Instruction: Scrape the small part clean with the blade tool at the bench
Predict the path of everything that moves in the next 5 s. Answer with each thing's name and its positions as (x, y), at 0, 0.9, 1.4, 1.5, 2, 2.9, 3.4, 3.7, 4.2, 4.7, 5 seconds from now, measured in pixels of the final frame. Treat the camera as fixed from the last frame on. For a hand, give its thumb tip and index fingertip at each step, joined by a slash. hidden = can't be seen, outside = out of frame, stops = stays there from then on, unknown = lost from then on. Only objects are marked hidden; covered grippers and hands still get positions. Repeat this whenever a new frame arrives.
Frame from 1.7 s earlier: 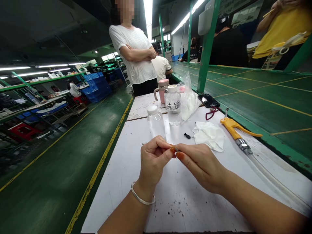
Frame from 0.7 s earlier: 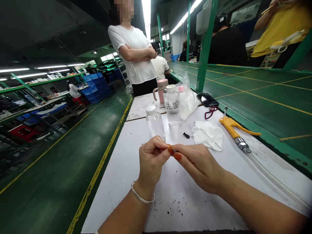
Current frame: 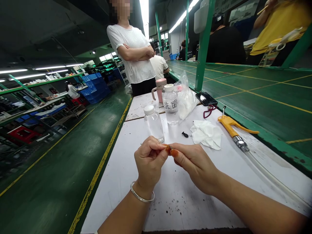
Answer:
right hand: (170, 149)/(174, 165) (170, 152)/(170, 164) (170, 150)/(172, 164) (172, 146)/(176, 163) (170, 149)/(169, 161) (170, 148)/(172, 163) (170, 153)/(174, 164) (170, 153)/(172, 163) (171, 152)/(170, 160) (170, 152)/(172, 161) (172, 146)/(172, 156)

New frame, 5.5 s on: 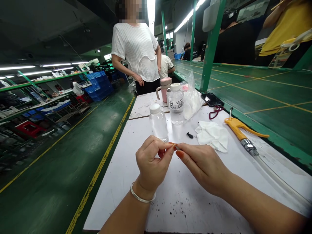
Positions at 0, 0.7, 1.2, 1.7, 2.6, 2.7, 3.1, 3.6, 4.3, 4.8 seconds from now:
slim metal blade tool: (177, 148) (179, 146) (177, 147) (179, 144) (178, 145) (178, 145) (178, 147) (181, 141) (178, 148) (182, 143)
right hand: (177, 153)/(179, 162) (180, 147)/(179, 159) (177, 151)/(179, 162) (180, 146)/(181, 158) (180, 147)/(182, 160) (180, 148)/(181, 159) (178, 149)/(185, 163) (182, 143)/(181, 155) (178, 151)/(180, 163) (183, 145)/(180, 156)

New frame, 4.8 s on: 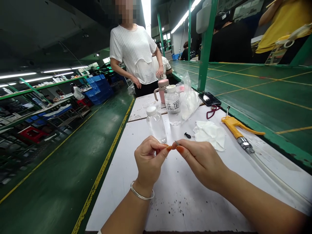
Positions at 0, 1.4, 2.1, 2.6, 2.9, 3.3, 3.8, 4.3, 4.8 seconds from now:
slim metal blade tool: (176, 144) (175, 144) (179, 146) (199, 168) (198, 168) (198, 169) (196, 169) (196, 169) (188, 157)
left hand: (170, 148)/(166, 151) (170, 147)/(165, 150) (172, 148)/(167, 151) (177, 154)/(172, 157) (176, 154)/(171, 156) (176, 154)/(171, 156) (175, 152)/(169, 155) (175, 153)/(170, 154) (150, 140)/(158, 154)
right hand: (177, 146)/(175, 157) (174, 146)/(185, 164) (176, 145)/(171, 154) (176, 147)/(179, 159) (176, 147)/(177, 160) (177, 146)/(178, 161) (176, 147)/(176, 159) (174, 148)/(175, 157) (172, 153)/(174, 167)

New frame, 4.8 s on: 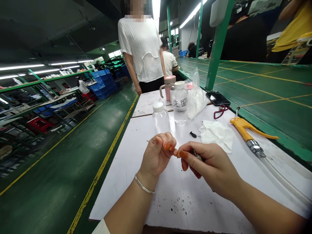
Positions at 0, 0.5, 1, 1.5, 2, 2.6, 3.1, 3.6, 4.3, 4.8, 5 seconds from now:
slim metal blade tool: (198, 157) (195, 155) (194, 155) (194, 155) (194, 154) (194, 154) (194, 154) (193, 153) (192, 152) (195, 160) (196, 163)
left hand: (159, 136)/(166, 151) (155, 137)/(157, 156) (168, 148)/(159, 161) (167, 147)/(159, 160) (162, 139)/(159, 157) (158, 134)/(163, 153) (158, 134)/(163, 152) (159, 135)/(166, 148) (163, 141)/(166, 147) (162, 140)/(166, 147) (167, 138)/(169, 144)
right hand: (181, 151)/(182, 165) (181, 152)/(183, 165) (180, 152)/(181, 163) (178, 152)/(183, 165) (179, 151)/(181, 163) (179, 151)/(181, 163) (179, 152)/(181, 163) (180, 150)/(179, 162) (180, 150)/(176, 161) (183, 148)/(176, 160) (187, 143)/(181, 154)

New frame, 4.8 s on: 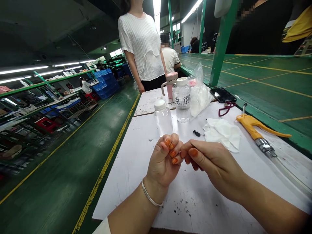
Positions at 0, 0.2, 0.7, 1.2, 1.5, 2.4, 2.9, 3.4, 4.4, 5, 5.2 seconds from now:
slim metal blade tool: (200, 161) (201, 165) (205, 175) (204, 175) (204, 176) (200, 176) (198, 174) (198, 175) (198, 172) (199, 174) (207, 181)
left hand: (164, 140)/(168, 147) (169, 138)/(171, 144) (179, 141)/(182, 148) (178, 143)/(182, 149) (180, 142)/(183, 150) (179, 142)/(183, 150) (178, 144)/(181, 151) (180, 145)/(183, 153) (184, 147)/(185, 144) stops
right hand: (187, 148)/(179, 161) (191, 143)/(184, 154) (185, 141)/(193, 169) (181, 144)/(195, 173) (181, 145)/(195, 173) (182, 147)/(192, 175) (181, 147)/(191, 174) (181, 150)/(191, 176) (184, 144)/(192, 170) (186, 144)/(192, 175) (190, 141)/(195, 177)

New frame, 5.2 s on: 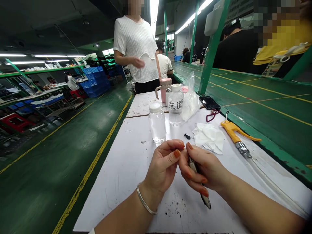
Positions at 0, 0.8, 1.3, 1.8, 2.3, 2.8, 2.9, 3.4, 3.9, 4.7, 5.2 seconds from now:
slim metal blade tool: (198, 180) (208, 181) (206, 179) (194, 173) (193, 173) (188, 163) (178, 164) (171, 170) (168, 172) (166, 177) (165, 177)
left hand: (180, 149)/(181, 147) (185, 157)/(183, 158) (185, 158)/(183, 158) (183, 145)/(185, 149) (184, 144)/(180, 152) (180, 141)/(179, 148) (175, 138)/(176, 145) (183, 143)/(184, 147) (181, 143)/(182, 149) (183, 147)/(183, 156) (183, 148)/(183, 155)
right hand: (184, 142)/(188, 177) (198, 141)/(219, 194) (194, 141)/(219, 197) (184, 137)/(184, 170) (180, 138)/(180, 164) (178, 139)/(178, 158) (179, 139)/(179, 153) (182, 137)/(176, 143) (182, 137)/(176, 143) (180, 143)/(179, 147) (181, 142)/(179, 147)

